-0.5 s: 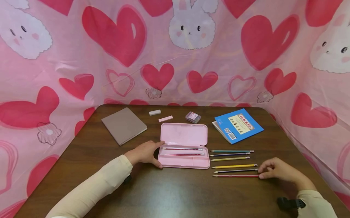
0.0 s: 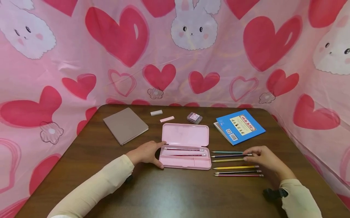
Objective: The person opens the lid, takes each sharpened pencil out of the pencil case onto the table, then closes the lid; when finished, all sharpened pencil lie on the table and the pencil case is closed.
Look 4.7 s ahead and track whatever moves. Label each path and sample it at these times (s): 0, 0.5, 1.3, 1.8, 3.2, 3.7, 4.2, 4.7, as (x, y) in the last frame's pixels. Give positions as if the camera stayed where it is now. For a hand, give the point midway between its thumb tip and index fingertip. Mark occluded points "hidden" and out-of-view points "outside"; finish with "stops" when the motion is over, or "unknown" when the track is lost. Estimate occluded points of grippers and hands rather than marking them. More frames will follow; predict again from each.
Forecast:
red pencil: (186, 155) (186, 155) (186, 155) (186, 155) (213, 155) (235, 167) (240, 178) (239, 180)
right hand: (246, 158) (223, 152) (201, 155) (201, 158) (230, 159) (254, 172) (264, 182) (253, 172)

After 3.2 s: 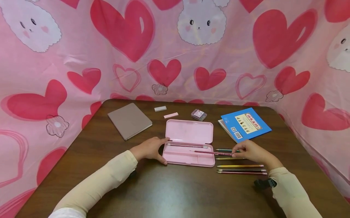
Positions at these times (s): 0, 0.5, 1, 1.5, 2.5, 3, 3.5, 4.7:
red pencil: (217, 153) (239, 166) (244, 177) stops
red pencil: (188, 145) (188, 145) (188, 145) (188, 145) (188, 145) (188, 145) (190, 150) (216, 155)
right hand: (234, 158) (258, 172) (269, 182) (257, 171) (213, 150) (203, 152) (205, 155) (231, 158)

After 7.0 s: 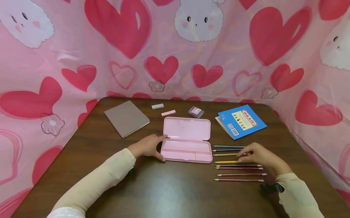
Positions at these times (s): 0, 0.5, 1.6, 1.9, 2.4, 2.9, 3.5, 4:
pink pencil case: (187, 141) (187, 141) (187, 141) (187, 140) (187, 143) (186, 149) stops
right hand: (239, 161) (225, 152) (210, 126) (210, 126) (213, 132) (212, 150) (206, 156) (206, 156)

